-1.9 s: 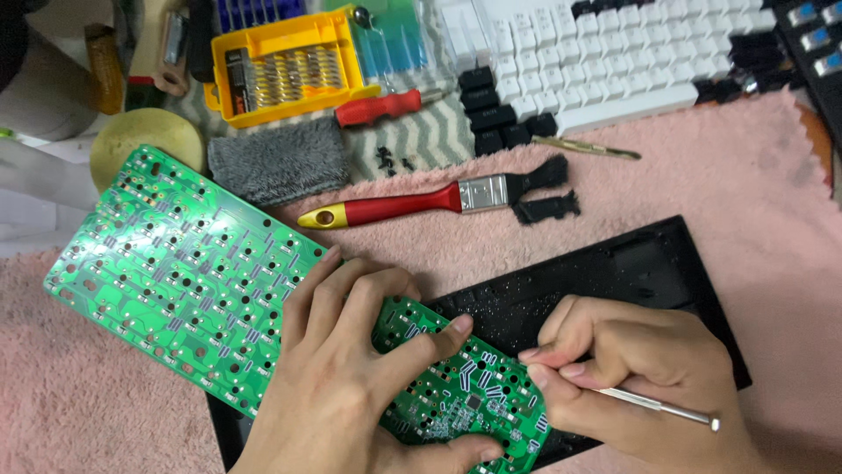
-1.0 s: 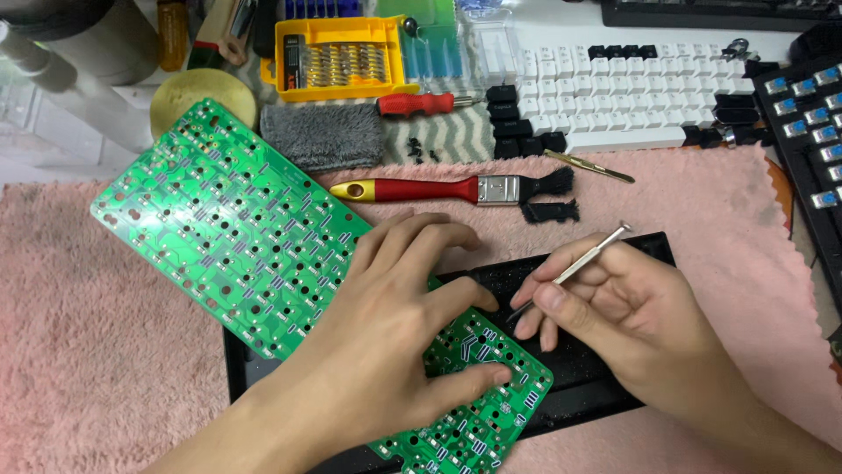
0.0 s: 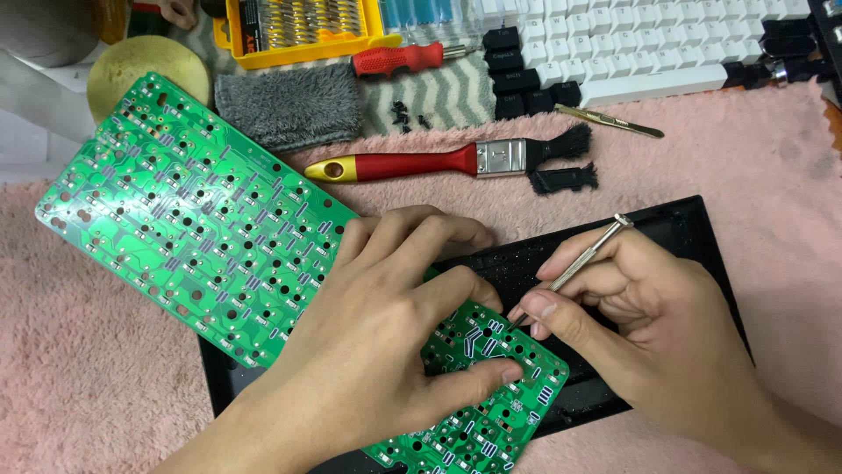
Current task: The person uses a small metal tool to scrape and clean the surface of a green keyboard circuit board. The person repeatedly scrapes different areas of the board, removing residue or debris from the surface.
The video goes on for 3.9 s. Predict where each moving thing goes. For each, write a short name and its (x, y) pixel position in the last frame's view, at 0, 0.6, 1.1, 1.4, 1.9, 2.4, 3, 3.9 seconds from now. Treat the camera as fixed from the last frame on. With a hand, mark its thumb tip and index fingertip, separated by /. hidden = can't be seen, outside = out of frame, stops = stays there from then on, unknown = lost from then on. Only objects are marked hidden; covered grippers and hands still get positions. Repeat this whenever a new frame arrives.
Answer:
left hand: (521, 376)/(492, 316) (524, 331)/(508, 325) (523, 323)/(505, 326) (518, 326)/(515, 320) (521, 328)/(514, 320) (524, 321)/(510, 318) (521, 329)/(515, 310) (521, 331)/(515, 309)

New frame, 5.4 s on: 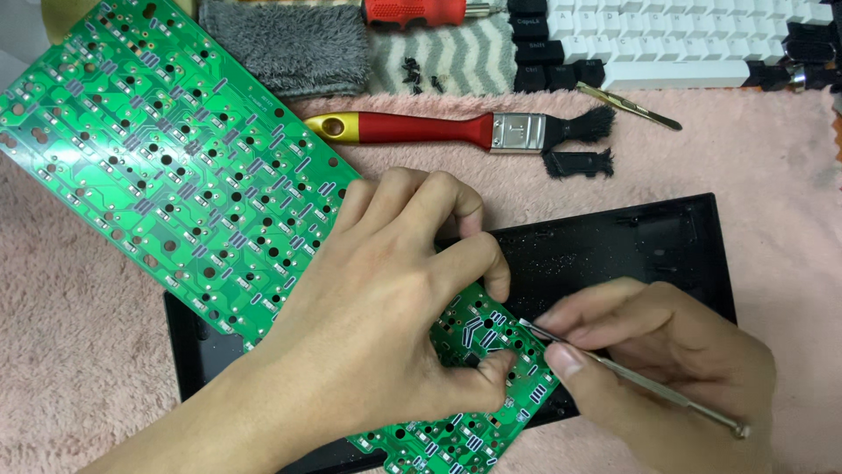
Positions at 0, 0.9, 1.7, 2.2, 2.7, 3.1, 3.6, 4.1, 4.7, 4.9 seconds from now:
small silver precision screwdriver: (631, 377) (605, 395) (649, 375) (621, 398) (588, 405) stops
green keyboard circuit board: (274, 237) (280, 238) (311, 241) (306, 240) (296, 236) (300, 235) (303, 237) (306, 236) (316, 238) (314, 238)
left hand: (497, 369)/(488, 294) (501, 368)/(489, 299) (512, 359)/(496, 293) (503, 365)/(493, 296) (506, 363)/(480, 307) (515, 358)/(481, 312) (513, 355)/(482, 312) stops
right hand: (552, 355)/(568, 352) (517, 356)/(572, 403) (551, 342)/(598, 339) (536, 369)/(592, 383) (527, 336)/(568, 392) (522, 337)/(585, 401) (524, 338)/(599, 404) (521, 341)/(591, 397) (522, 343)/(593, 396) (520, 345)/(596, 393)

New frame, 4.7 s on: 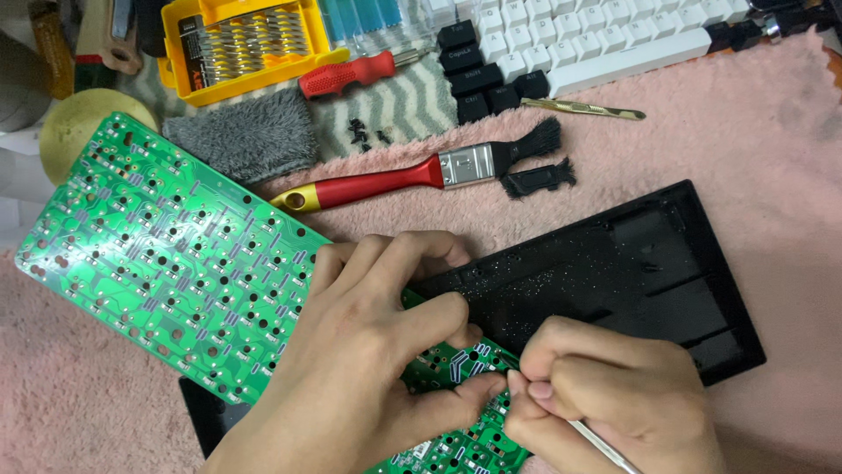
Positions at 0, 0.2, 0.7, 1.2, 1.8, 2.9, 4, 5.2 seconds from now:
small silver precision screwdriver: (591, 436) (590, 433) (593, 430) (595, 433) (601, 431) (603, 433) (634, 156) (706, 370)
green keyboard circuit board: (287, 311) (286, 310) (284, 311) (284, 310) (285, 310) (288, 311) (264, 334) (264, 346)
left hand: (502, 382)/(458, 352) (498, 383)/(458, 352) (500, 387)/(459, 351) (501, 389)/(461, 353) (504, 387)/(461, 353) (505, 388)/(461, 354) (522, 420)/(431, 325) (523, 460)/(426, 344)
right hand: (513, 371)/(587, 420) (512, 372)/(590, 416) (517, 367)/(594, 418) (515, 373)/(601, 417) (521, 371)/(607, 419) (516, 372)/(608, 421) (540, 195)/(613, 210) (556, 328)/(671, 432)

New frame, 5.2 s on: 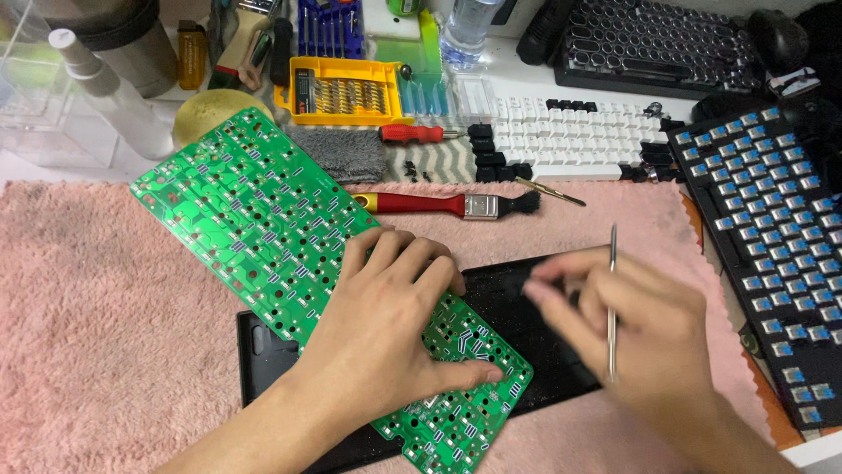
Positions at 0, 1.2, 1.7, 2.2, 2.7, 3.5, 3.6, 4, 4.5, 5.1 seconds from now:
small silver precision screwdriver: (612, 303) (553, 370) (552, 371) (547, 367) (546, 372) (548, 374) (546, 374) (549, 373) (563, 379) (550, 377)
green keyboard circuit board: (331, 287) (331, 268) (333, 263) (338, 258) (344, 258) (350, 257) stops
left hand: (506, 382)/(451, 298) (493, 343)/(454, 283) (486, 340)/(456, 286) (490, 333)/(458, 288) (490, 331)/(456, 291) (496, 335)/(463, 295) stops
right hand: (535, 289)/(595, 339) (497, 357)/(515, 362) (497, 353)/(532, 367) (494, 343)/(539, 369) (497, 343)/(535, 372) (494, 343)/(540, 370) (491, 340)/(534, 368) (497, 343)/(547, 368) (508, 350)/(562, 374) (498, 343)/(536, 370)

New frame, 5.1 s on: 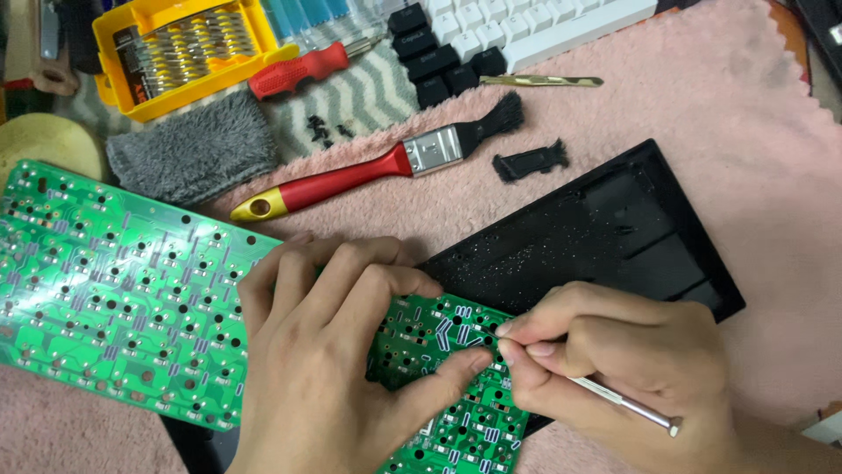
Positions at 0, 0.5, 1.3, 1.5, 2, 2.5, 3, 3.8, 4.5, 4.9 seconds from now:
small silver precision screwdriver: (585, 383) (592, 386) (590, 387) (587, 386) (590, 366) (744, 299) (634, 128) (594, 339) (775, 282) (661, 281)
green keyboard circuit board: (232, 332) (229, 333) (235, 337) (235, 336) (230, 346) (239, 357) (241, 379) (240, 372) (246, 378) (253, 380)
small black fabric scrap: (530, 162) (530, 162) (530, 162) (530, 162) (530, 162) (530, 162) (519, 168) (503, 166) (490, 165) (490, 165)
left hand: (493, 349)/(430, 298) (493, 350)/(426, 297) (494, 357)/(422, 297) (492, 359)/(422, 297) (488, 367)/(415, 304) (485, 399)/(415, 324) (500, 450)/(405, 332) (501, 435)/(418, 328) (499, 413)/(431, 336) (508, 404)/(447, 325)
right hand: (500, 342)/(562, 377) (509, 350)/(572, 381) (507, 350)/(585, 389) (505, 349)/(583, 392) (511, 348)/(558, 374) (709, 222)/(617, 227) (534, 169)/(618, 164) (514, 356)/(619, 396) outside/(646, 265) (568, 292)/(560, 285)

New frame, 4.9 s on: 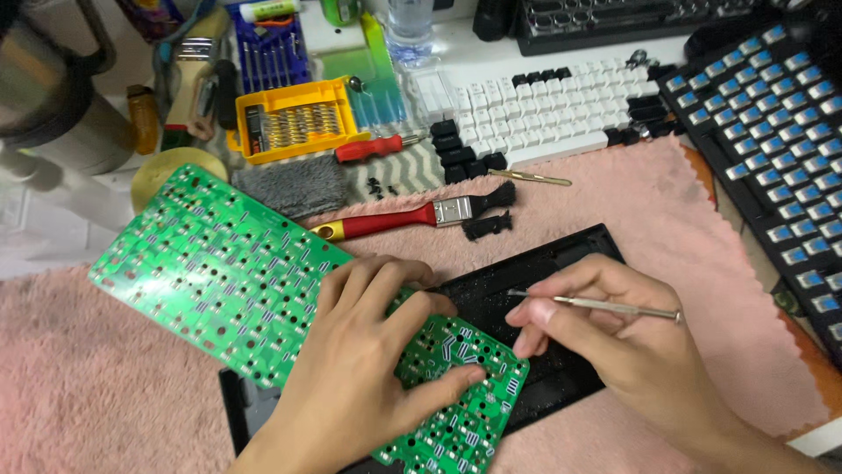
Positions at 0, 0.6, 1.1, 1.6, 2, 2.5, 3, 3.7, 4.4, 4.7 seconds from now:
small silver precision screwdriver: (596, 304) (571, 347) (564, 362) (548, 366) (546, 363) (553, 368) stops
green keyboard circuit board: (316, 329) (323, 305) (321, 306) (315, 303) (316, 302) (318, 303) (316, 303) (319, 304) (318, 300) (319, 295)
left hand: (487, 373)/(451, 314) (488, 360)/(451, 305) (487, 357)/(448, 305) stops
right hand: (536, 308)/(530, 305) (516, 344)/(522, 335) (507, 335)/(543, 365) (487, 341)/(526, 358) (484, 340)/(540, 361) (494, 335)/(557, 364) (490, 339)/(544, 365) (492, 335)/(545, 362) (493, 332)/(551, 363) (497, 334)/(560, 359)

